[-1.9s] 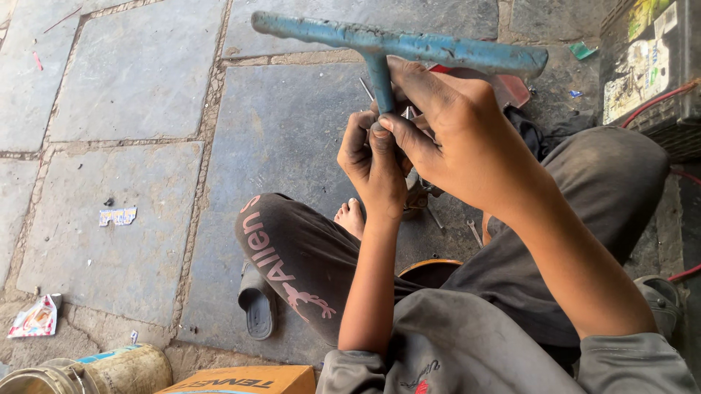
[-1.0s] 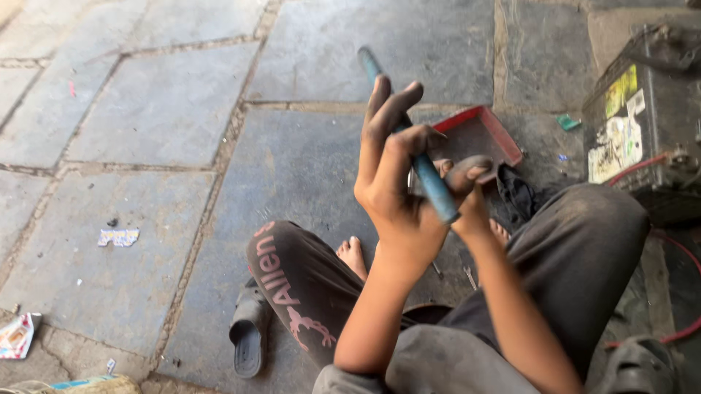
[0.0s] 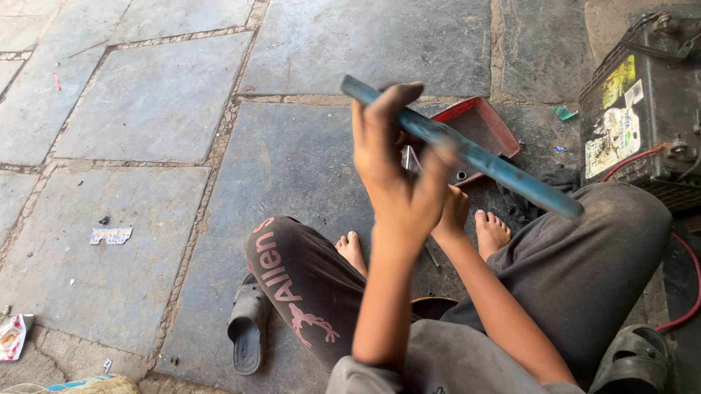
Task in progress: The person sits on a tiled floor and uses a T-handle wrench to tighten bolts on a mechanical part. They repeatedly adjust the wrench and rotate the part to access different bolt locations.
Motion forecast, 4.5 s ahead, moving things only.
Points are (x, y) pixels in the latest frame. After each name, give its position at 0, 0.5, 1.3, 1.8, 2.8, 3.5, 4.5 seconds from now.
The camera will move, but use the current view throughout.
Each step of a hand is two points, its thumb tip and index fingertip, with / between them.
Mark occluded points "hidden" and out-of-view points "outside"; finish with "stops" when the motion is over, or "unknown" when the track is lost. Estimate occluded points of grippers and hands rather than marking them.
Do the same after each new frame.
blue T-handle wrench: (444, 144) (450, 172) (423, 99) (423, 113) (428, 56) (425, 122) (436, 108)
left hand: (461, 121)/(404, 67) (506, 180)/(504, 121) (425, 114)/(385, 65) (455, 122)/(449, 106) (448, 42)/(415, 16) (412, 113)/(340, 73) (444, 123)/(334, 137)
right hand: (421, 188)/(431, 194) (423, 183)/(431, 190) (429, 187)/(436, 192) (421, 182)/(426, 188) (422, 181)/(428, 190) (416, 185)/(423, 184) (423, 174)/(430, 172)

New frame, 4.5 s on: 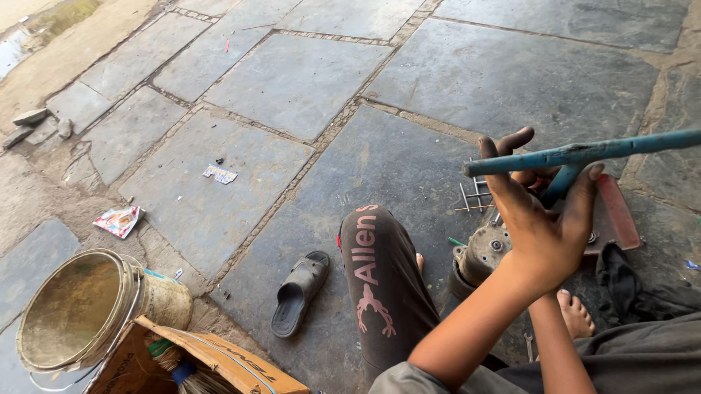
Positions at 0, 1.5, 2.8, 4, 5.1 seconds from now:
blue T-handle wrench: (572, 164) (634, 159) (539, 131) (491, 168) (614, 193)
left hand: (590, 177)/(480, 153) (622, 217)/(610, 203) (555, 178)/(545, 173) (517, 211)/(514, 194) (601, 228)/(598, 217)
right hand: (521, 225)/(528, 227) (626, 153)/(631, 160) (534, 193)/(559, 173) (550, 185)/(566, 120) (516, 357)/(503, 242)

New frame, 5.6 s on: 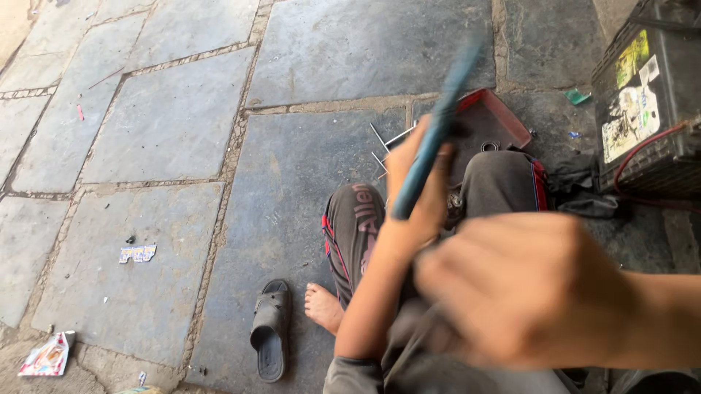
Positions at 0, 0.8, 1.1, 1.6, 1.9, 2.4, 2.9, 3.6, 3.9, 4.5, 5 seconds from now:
blue T-handle wrench: (438, 131) (534, 146) (399, 142) (415, 183) (351, 120) (397, 167) (365, 158) (493, 210) (365, 144) (352, 156) (395, 170)
left hand: (441, 150)/(444, 146) (465, 162)/(460, 168) (420, 146)/(419, 152) (437, 161)/(437, 168) (391, 137)/(374, 128) (450, 193)/(436, 180) (409, 164)/(398, 154) (492, 211)/(467, 195) (385, 151)/(390, 138) (401, 142)/(385, 149) (444, 170)/(435, 180)
right hand: (396, 293)/(430, 223) (326, 249)/(283, 117) (336, 249)/(277, 96) (427, 172)/(375, 166) (384, 309)/(322, 202) (365, 381)/(318, 304) (400, 213)/(355, 119) (395, 134)/(363, 85) (440, 223)/(396, 121) (411, 174)/(379, 83) (387, 128)/(366, 63)

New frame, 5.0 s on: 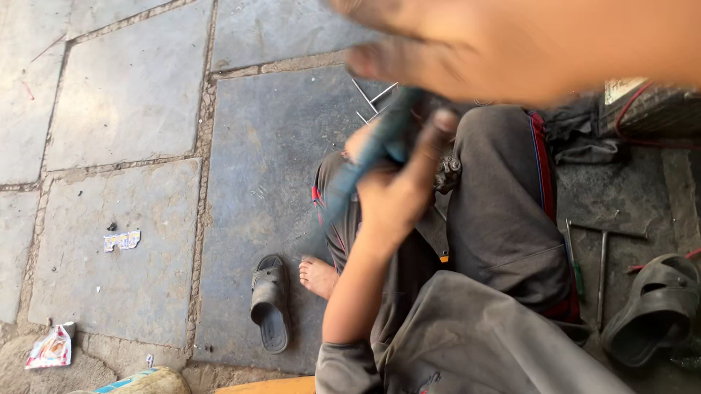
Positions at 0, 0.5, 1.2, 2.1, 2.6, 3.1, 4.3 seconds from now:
blue T-handle wrench: (386, 137) (418, 140) (466, 146) (398, 115) (428, 106) (454, 97) (511, 111)
left hand: (442, 133)/(432, 145) (487, 146)/(472, 150) (499, 133)/(470, 143) (446, 111)/(432, 128) (409, 111)/(402, 106) (471, 121)/(458, 98) (371, 162)/(379, 160)
right hand: (373, 88)/(339, 3) (310, 200)/(248, 116) (365, 80)/(385, 36) (406, 235)/(388, 152) (190, 217)/(197, 152) (169, 118)/(210, 96) (211, 308)/(186, 220)

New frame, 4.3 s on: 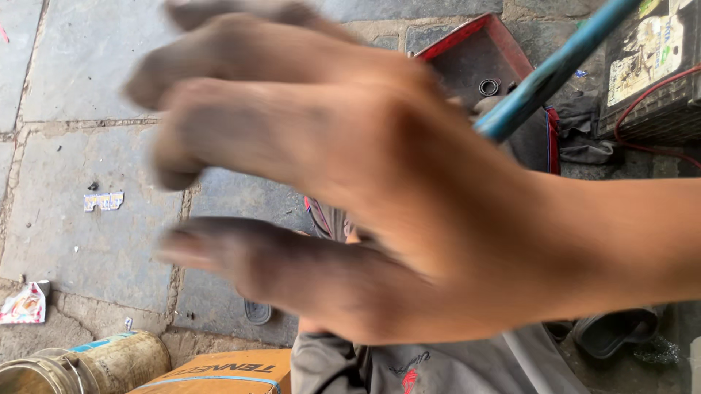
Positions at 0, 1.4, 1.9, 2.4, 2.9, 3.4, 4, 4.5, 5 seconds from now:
blue T-handle wrench: (528, 96) (442, 64) (396, 29) outside outside outside outside (436, 11) outside
left hand: (378, 137)/(386, 136) (466, 50)/(464, 73) (394, 52)/(403, 42) (388, 15)/(412, 31) outside (425, 5)/outside (436, 35)/outside (443, 50)/(425, 15) (452, 41)/(444, 7)

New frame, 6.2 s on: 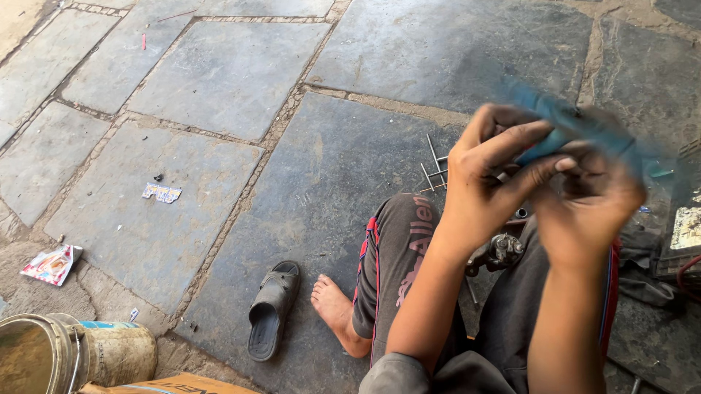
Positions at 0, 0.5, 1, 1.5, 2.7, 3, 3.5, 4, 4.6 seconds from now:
blue T-handle wrench: (567, 126) (590, 129) (566, 140) (569, 121) (567, 121) (560, 128) (575, 143) (554, 129) (541, 78)
left hand: (559, 160)/(551, 123) (554, 163)/(560, 131) (565, 166)/(553, 130) (556, 158)/(542, 130) (549, 156)/(533, 133) (546, 152)/(532, 127) (552, 165)/(542, 141) (532, 160)/(528, 113) (553, 90)/(565, 75)
right hand: (539, 152)/(574, 122) (542, 167)/(557, 161) (536, 178)/(544, 155) (537, 152)/(544, 165) (530, 167)/(525, 145) (527, 161)/(547, 139) (532, 174)/(539, 156) (532, 146)/(539, 143) (525, 154)/(539, 122)

